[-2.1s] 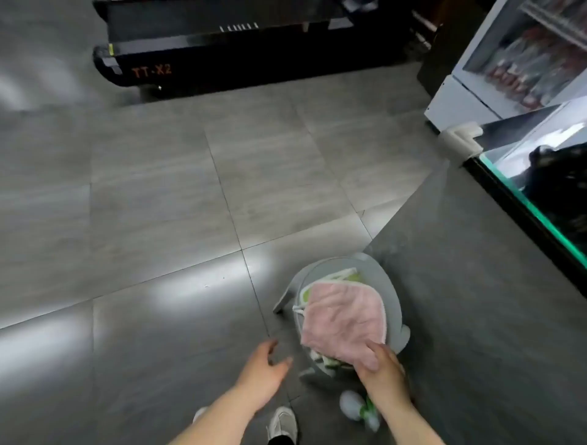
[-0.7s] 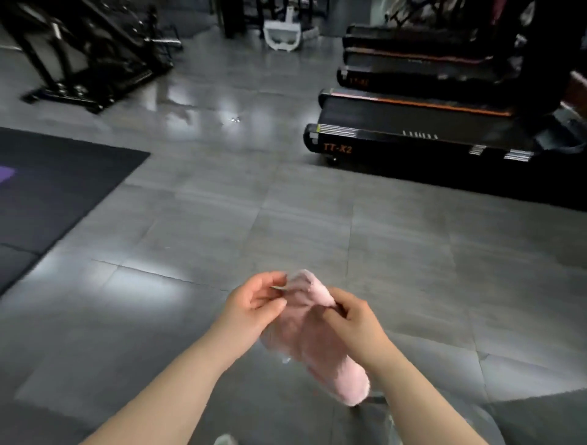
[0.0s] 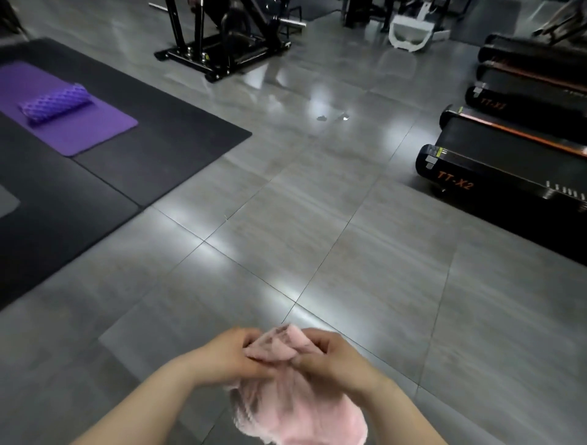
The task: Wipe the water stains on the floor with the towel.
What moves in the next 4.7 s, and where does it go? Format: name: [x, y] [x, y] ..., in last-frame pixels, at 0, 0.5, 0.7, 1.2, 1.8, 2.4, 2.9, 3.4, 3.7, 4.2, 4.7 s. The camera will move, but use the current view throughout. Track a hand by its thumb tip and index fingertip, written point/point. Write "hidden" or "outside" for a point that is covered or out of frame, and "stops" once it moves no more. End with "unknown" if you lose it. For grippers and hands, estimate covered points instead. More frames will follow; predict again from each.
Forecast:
pink towel with white trim: [297, 393] [297, 247] [292, 201] [249, 188] [255, 244] [280, 235] [254, 231] [252, 225] [240, 249] [247, 232] [251, 219]
left hand: [277, 378]/[275, 355] [283, 242]/[287, 249] [274, 197]/[275, 204] [238, 187]/[240, 181] [236, 238]/[235, 235] [225, 241]/[212, 238] [218, 241]/[207, 237] [218, 240]/[207, 237] [216, 243]/[207, 238] [217, 241]/[207, 238] [209, 234]/[198, 235]
right hand: [289, 359]/[281, 352] [306, 226]/[307, 230] [289, 193]/[288, 196] [258, 185]/[256, 181] [264, 237]/[265, 230] [270, 236]/[276, 235] [248, 237]/[245, 233] [245, 225]/[246, 225] [236, 255]/[232, 253] [241, 235]/[243, 226] [243, 221]/[246, 213]

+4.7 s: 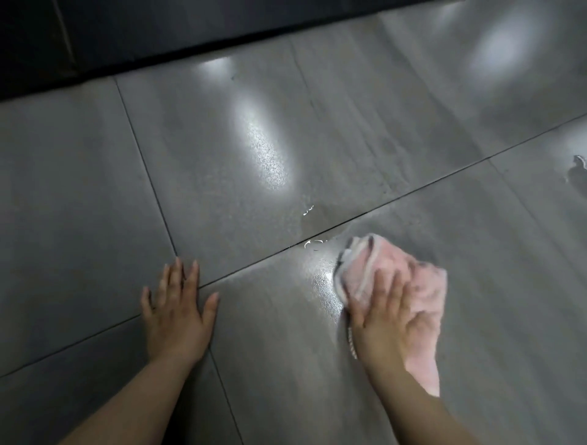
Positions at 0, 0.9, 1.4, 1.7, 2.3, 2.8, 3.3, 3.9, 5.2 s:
pink towel with white trim: [398, 305] [368, 202] [386, 261] [322, 324] [312, 182] [321, 182] [319, 250] [332, 282] [423, 398]
left hand: [216, 289]/[192, 256] [207, 280]/[197, 272] [209, 282]/[199, 274] [208, 281]/[199, 274] [207, 279]/[198, 272] [208, 278]/[194, 270] [209, 293]/[189, 272] [212, 287]/[192, 255] [204, 409]/[189, 350]
right hand: [362, 286]/[386, 258] [339, 196]/[353, 171] [352, 263]/[367, 239] [301, 331]/[294, 291] [288, 193]/[292, 162] [297, 196]/[304, 165] [303, 273]/[302, 247] [305, 302]/[308, 273] [387, 406]/[399, 366]

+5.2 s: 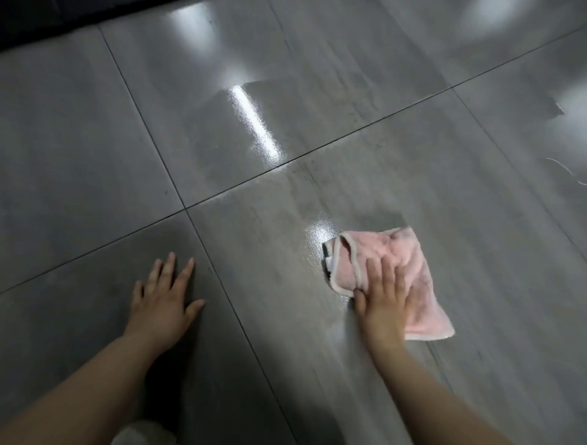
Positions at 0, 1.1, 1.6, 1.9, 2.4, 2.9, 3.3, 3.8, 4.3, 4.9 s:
pink towel with white trim: [385, 280] [397, 234] [352, 168] [341, 182] [370, 247] [378, 265] [491, 263] hidden outside outside
left hand: [205, 291]/[189, 249] [247, 258]/[238, 235] [243, 247]/[237, 242] [245, 250]/[238, 245] [245, 264]/[232, 234] [263, 250]/[261, 220] [318, 210]/[297, 207] unknown
right hand: [355, 286]/[368, 263] [372, 222]/[387, 203] [321, 166]/[340, 142] [317, 197]/[321, 172] [344, 258]/[353, 240] [351, 279]/[355, 260] [512, 266]/[494, 249] unknown

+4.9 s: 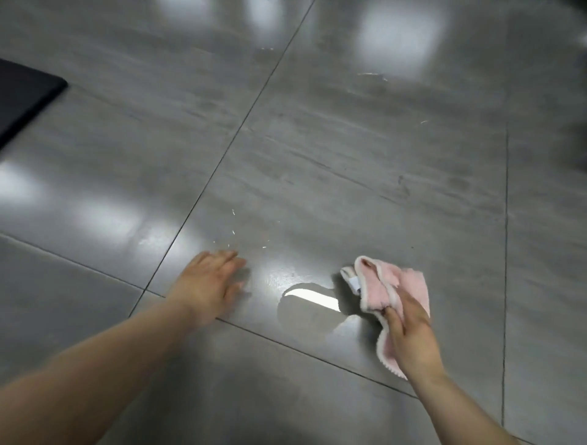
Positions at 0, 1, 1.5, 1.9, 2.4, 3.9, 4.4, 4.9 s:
pink towel with white trim: [393, 303] [340, 256] [373, 271] [387, 279] [376, 293] [263, 303] [251, 318] [229, 267]
left hand: [240, 282]/[246, 249] [228, 314]/[209, 287] [224, 324]/[202, 288] [215, 328]/[201, 288] [187, 362]/[162, 333] [175, 379]/[151, 341] [164, 331]/[154, 312] [143, 298]/[132, 284]
right hand: [384, 302]/[386, 280] [310, 255]/[312, 238] [348, 269]/[350, 245] [355, 285]/[360, 255] [353, 309]/[351, 284] [255, 330]/[238, 307] [244, 350]/[223, 326] [217, 293]/[204, 272]

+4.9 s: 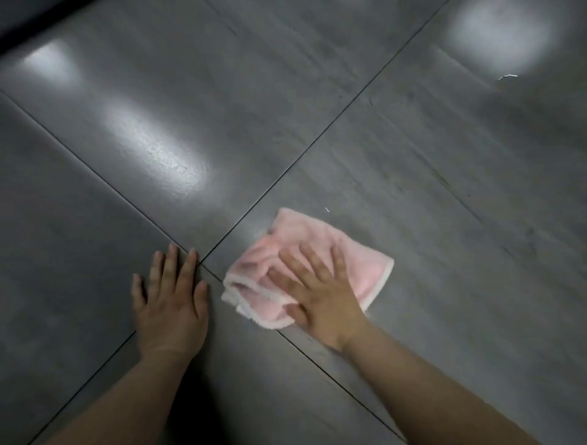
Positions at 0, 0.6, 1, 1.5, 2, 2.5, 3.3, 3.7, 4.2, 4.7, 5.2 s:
pink towel with white trim: [306, 270] [309, 214] [274, 236] [362, 294] [481, 341] [499, 343] [373, 417] outside [380, 371] [334, 284] [295, 168]
left hand: [204, 277]/[188, 248] [200, 279]/[188, 254] [203, 282]/[194, 258] [210, 279]/[192, 253] [251, 321]/[222, 277] [317, 440]/[255, 329] [301, 411]/[267, 341] [287, 411]/[256, 341] [260, 384]/[198, 310] [225, 336]/[150, 276] [222, 330]/[149, 278]
right hand: [284, 297]/[275, 265] [286, 239]/[280, 206] [249, 267]/[240, 234] [327, 300]/[331, 277] [437, 340]/[441, 311] [458, 346]/[461, 312] outside/[344, 404] outside/[359, 415] [345, 407]/[343, 355] [306, 326]/[299, 287] [260, 183]/[265, 147]

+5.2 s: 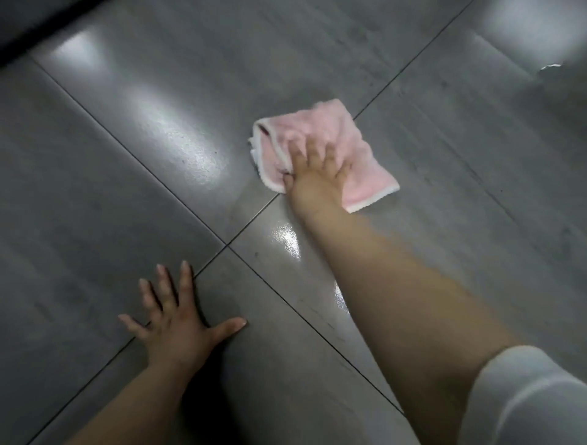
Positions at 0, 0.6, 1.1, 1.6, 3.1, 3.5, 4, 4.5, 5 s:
pink towel with white trim: [321, 156] [301, 249] [363, 344] [435, 416] outside [551, 345] hidden hidden outside
left hand: [244, 310]/[178, 256] [243, 312]/[179, 255] [278, 331]/[251, 279] [398, 390]/[390, 343] [364, 345]/[348, 268] [372, 323]/[382, 272] unknown
right hand: [286, 169]/[293, 134] [286, 282]/[270, 248] [346, 385]/[336, 339] outside/[410, 410] [542, 362]/[564, 348] [580, 359]/[566, 330] unknown

